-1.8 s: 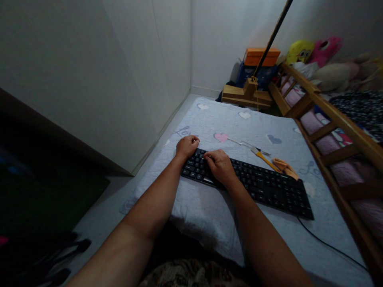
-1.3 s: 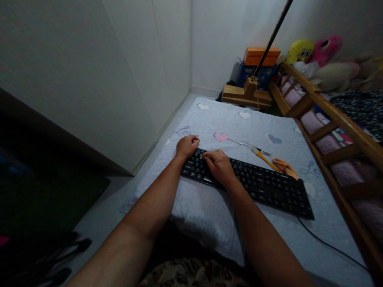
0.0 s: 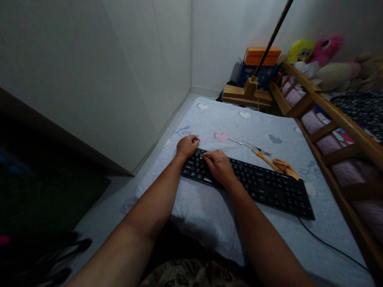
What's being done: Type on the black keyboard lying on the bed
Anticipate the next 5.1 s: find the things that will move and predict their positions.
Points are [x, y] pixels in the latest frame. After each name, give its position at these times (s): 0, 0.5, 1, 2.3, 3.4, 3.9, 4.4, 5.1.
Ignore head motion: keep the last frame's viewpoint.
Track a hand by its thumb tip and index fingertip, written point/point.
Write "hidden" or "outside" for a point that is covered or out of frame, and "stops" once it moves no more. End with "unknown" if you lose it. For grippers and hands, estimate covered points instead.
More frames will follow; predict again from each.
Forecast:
left hand: [198, 142]/[199, 142] [198, 142]/[199, 142] [198, 141]/[199, 142] [198, 142]/[200, 142] [194, 137]/[196, 138] [191, 141]/[191, 136] [193, 141]/[192, 139] [192, 140]/[192, 140]

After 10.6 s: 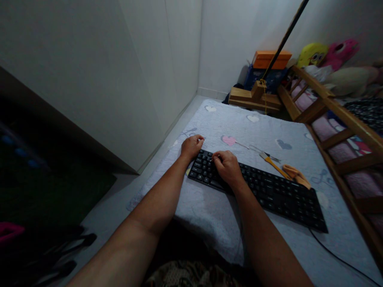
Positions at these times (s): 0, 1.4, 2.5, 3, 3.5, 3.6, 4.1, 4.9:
small white-tipped cleaning swab: [212, 155] [208, 157] [207, 157] [204, 157] [203, 155] [203, 156] [205, 156] [206, 157]
right hand: [216, 157]/[211, 160] [210, 157]/[206, 158] [209, 158]/[205, 159] [207, 159]/[203, 159] [206, 158]/[201, 158] [205, 158]/[201, 158] [208, 159]/[204, 159] [208, 158]/[204, 159]

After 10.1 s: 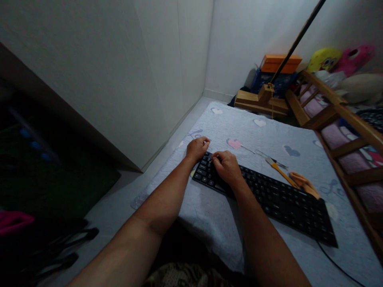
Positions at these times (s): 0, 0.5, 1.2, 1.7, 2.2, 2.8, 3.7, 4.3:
small white-tipped cleaning swab: [212, 158] [209, 156] [208, 154] [207, 153] [205, 153] [203, 155] [203, 156] [208, 155]
right hand: [214, 158]/[210, 160] [211, 158]/[207, 160] [212, 157]/[207, 156] [211, 155]/[206, 155] [208, 155]/[203, 155] [206, 157]/[202, 156] [206, 158]/[202, 158] [210, 157]/[206, 158]

